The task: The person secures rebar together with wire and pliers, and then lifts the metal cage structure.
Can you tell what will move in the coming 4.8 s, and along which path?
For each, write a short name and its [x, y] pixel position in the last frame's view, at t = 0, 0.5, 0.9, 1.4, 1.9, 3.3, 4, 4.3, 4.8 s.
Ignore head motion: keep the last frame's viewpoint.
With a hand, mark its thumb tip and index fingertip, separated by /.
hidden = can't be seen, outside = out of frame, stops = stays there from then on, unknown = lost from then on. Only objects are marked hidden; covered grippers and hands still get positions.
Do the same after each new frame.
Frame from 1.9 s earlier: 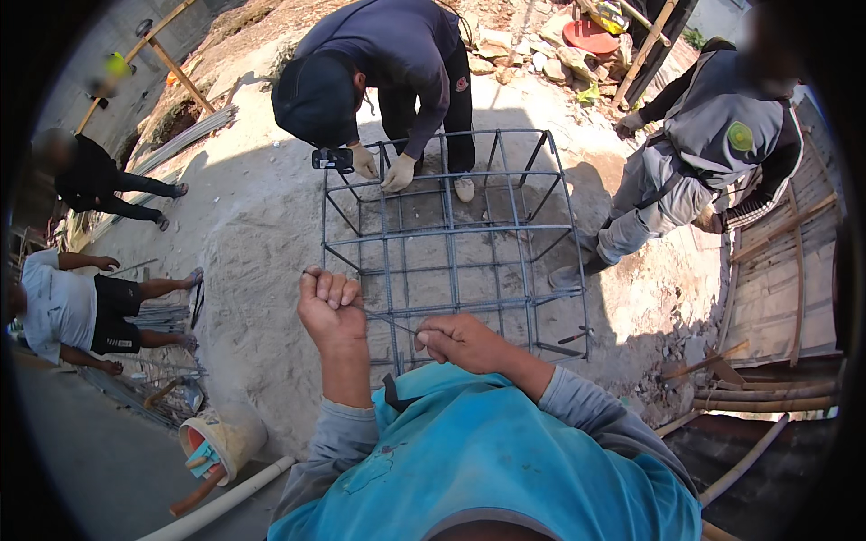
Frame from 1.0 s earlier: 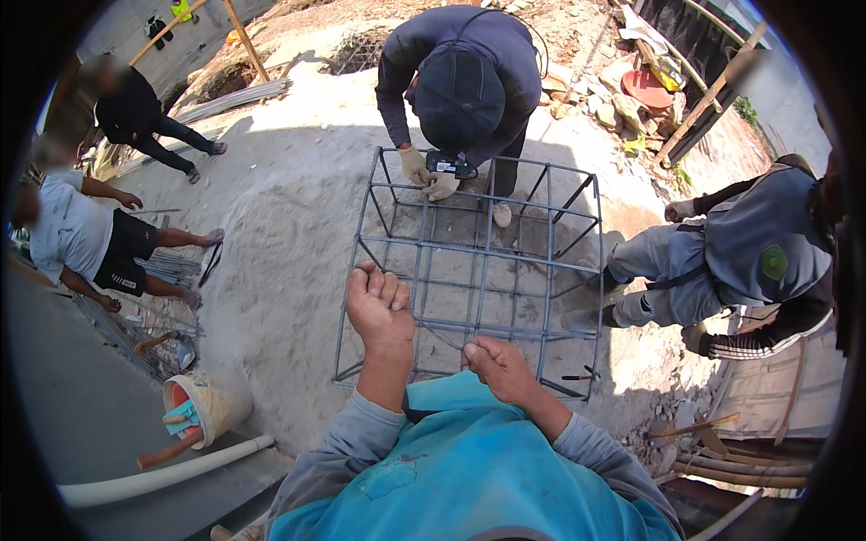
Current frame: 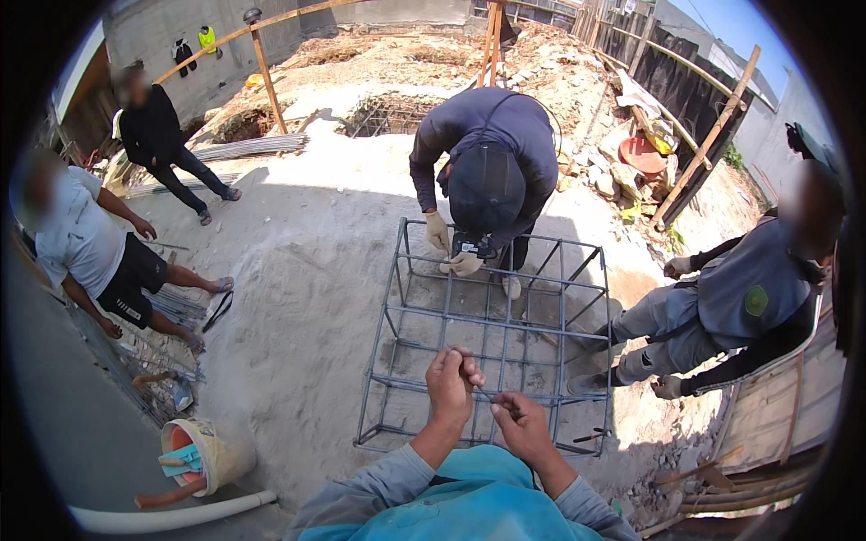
short folded tie wire: [484, 392] [440, 387] [468, 385] [455, 396] [486, 392] [489, 328] [492, 331] [495, 329] [500, 328]
left hand: [454, 350]/[462, 353] [399, 340]/[407, 342] [428, 356]/[437, 358] [403, 344]/[418, 351] [473, 362]/[480, 357] [484, 327]/[478, 322] [497, 329]/[496, 328] stops
right hand: [496, 408]/[494, 402] [463, 401]/[459, 397] [481, 398]/[476, 391] [477, 411]/[458, 413] [498, 407]/[479, 400] [507, 329]/[503, 332] [499, 338]/[499, 343] [505, 334]/[503, 335] [511, 331]/[509, 335]

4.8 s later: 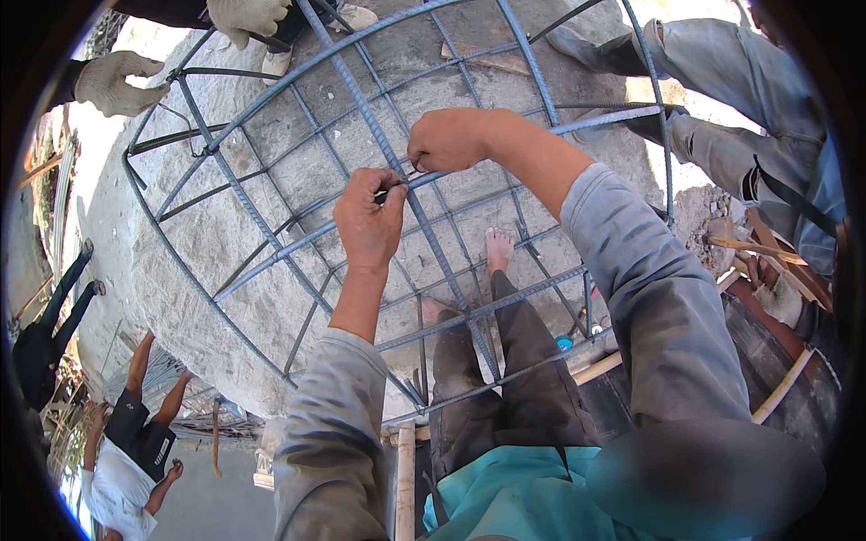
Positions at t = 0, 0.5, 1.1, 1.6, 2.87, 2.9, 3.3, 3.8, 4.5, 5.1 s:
short folded tie wire: [401, 176] [399, 202] [404, 188] [401, 190] [399, 191] [400, 189] [400, 181] [401, 189] stops
left hand: [401, 185]/[396, 182] [399, 187]/[395, 180] [402, 201]/[399, 183] [405, 203]/[397, 186] [407, 185]/[408, 177] [407, 184]/[408, 176] [395, 167]/[386, 131] [346, 193]/[333, 169] [378, 347]/[368, 325] [453, 343]/[447, 320]
right hand: [429, 162]/[432, 164] [404, 229]/[397, 229] [435, 192]/[421, 189] [409, 186]/[404, 187] [428, 195]/[436, 187] [427, 199]/[436, 192] [416, 180]/[444, 187] [431, 183]/[437, 167] [512, 227]/[523, 215] [652, 274]/[655, 276]

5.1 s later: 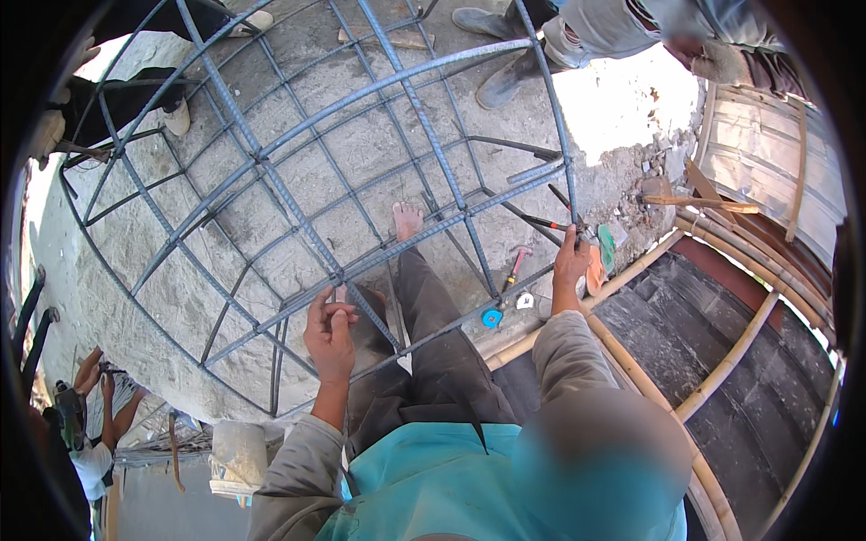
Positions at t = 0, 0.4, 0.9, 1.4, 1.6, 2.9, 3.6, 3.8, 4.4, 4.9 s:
short folded tie wire: [258, 158] [258, 158] [258, 158] [258, 158] [258, 158] [254, 165] [250, 164] [266, 155] [266, 149] [297, 136]
black and orange pliers: [559, 225] [636, 214] [336, 189] [295, 154] [283, 152] [277, 142] [284, 171] [311, 155] [301, 119] [348, 125]
left hand: [338, 311]/[330, 289] [401, 267]/[392, 237] [360, 208]/[389, 214] [307, 161]/[339, 156] [290, 152]/[321, 145] [305, 111]/[335, 109] [353, 174]/[297, 142] [367, 139]/[353, 113] [354, 113]/[347, 76] [387, 130]/[394, 125]
right hand: [569, 227]/[573, 229] [649, 218]/[637, 217] [402, 179]/[397, 151] [331, 103]/[350, 81] [316, 99]/[340, 77] [287, 140]/[319, 71] [368, 187]/[377, 197] [368, 153]/[414, 139] [377, 113]/[338, 59] [428, 128]/[412, 99]

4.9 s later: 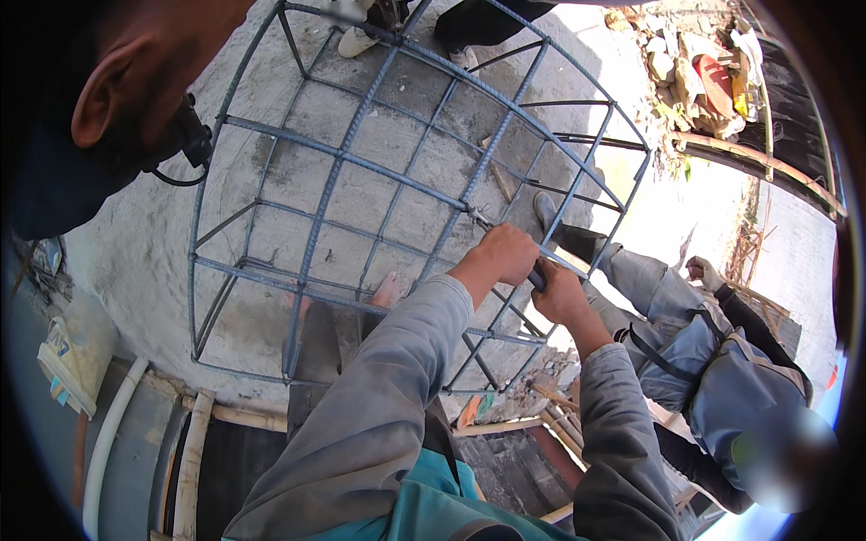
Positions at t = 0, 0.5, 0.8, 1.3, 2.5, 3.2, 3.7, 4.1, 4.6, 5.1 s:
black and orange pliers: [509, 248] [512, 253] [510, 253] [499, 264] [509, 258] [495, 291] [498, 263] [497, 261] [503, 262] [510, 337]
left hand: [514, 267]/[516, 267] [523, 269]/[533, 256] [522, 262]/[535, 254] [516, 285]/[527, 271] [489, 284]/[503, 275] [480, 268]/[502, 253] [471, 239]/[496, 243] [488, 245]/[494, 247] [491, 249]/[489, 252] [463, 329]/[464, 318]
right hand: [536, 290]/[538, 267] [533, 288]/[545, 282] [531, 297]/[549, 267] [508, 301]/[507, 311] [512, 294]/[527, 290] [486, 298]/[472, 301] [509, 281]/[511, 289] [495, 306]/[519, 290] [483, 304]/[503, 286] [438, 363]/[433, 348]

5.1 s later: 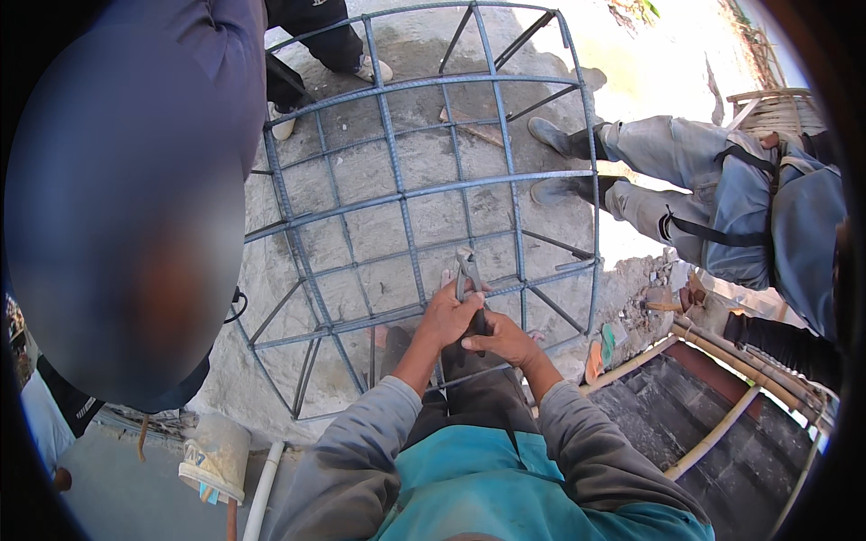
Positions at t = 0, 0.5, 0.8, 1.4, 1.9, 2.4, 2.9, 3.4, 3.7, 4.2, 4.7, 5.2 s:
black and orange pliers: [471, 289] [594, 344] [607, 281] [562, 257] [550, 268] stops
long thin tie wire: hidden hidden hidden hidden [249, 366] [249, 366] [229, 320] [195, 376] [243, 501] outside hidden outside
left hand: [473, 296]/[476, 285] [380, 393]/[378, 372] [329, 451]/[325, 442] [410, 481]/[403, 472] [326, 436]/[323, 430] [300, 313]/[294, 305] [306, 296]/[298, 292] [263, 367]/[266, 366] [296, 474]/[303, 474] [420, 527]/[427, 519] [414, 535]/[415, 528] [439, 523]/[440, 520]
right hand: [463, 339]/[458, 327] [589, 343]/[589, 327] [600, 287]/[603, 274] [559, 270]/[561, 270] [340, 343]/[333, 321] [314, 348]/[311, 331] [318, 353]/[314, 336] [313, 347]/[307, 331] [304, 406]/[308, 384] [355, 439]/[358, 414] [480, 448]/[482, 439] [600, 378]/[598, 374]

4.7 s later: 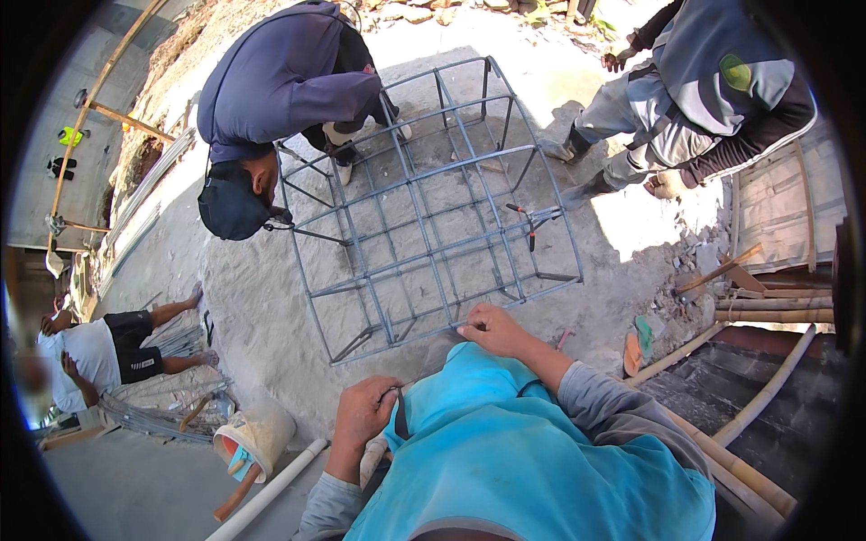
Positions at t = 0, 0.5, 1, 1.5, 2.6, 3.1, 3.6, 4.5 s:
long thin tie wire: [425, 372] [499, 363] [584, 348] [686, 285] [625, 280] [779, 249] [748, 262] [738, 270]
left hand: [395, 394]/[398, 386] [422, 388]/[422, 383] [423, 372]/[421, 369] [535, 336]/[530, 332] [523, 263]/[524, 255] [568, 253]/[567, 243] [462, 340]/[459, 331] [421, 327]/[428, 320]
right hand: [467, 332]/[472, 331] [601, 314]/[598, 311] [715, 345]/[714, 340] [586, 319]/[572, 315] [571, 261]/[563, 264] [608, 260]/[601, 266] [623, 268]/[612, 265] [606, 179]/[600, 179]

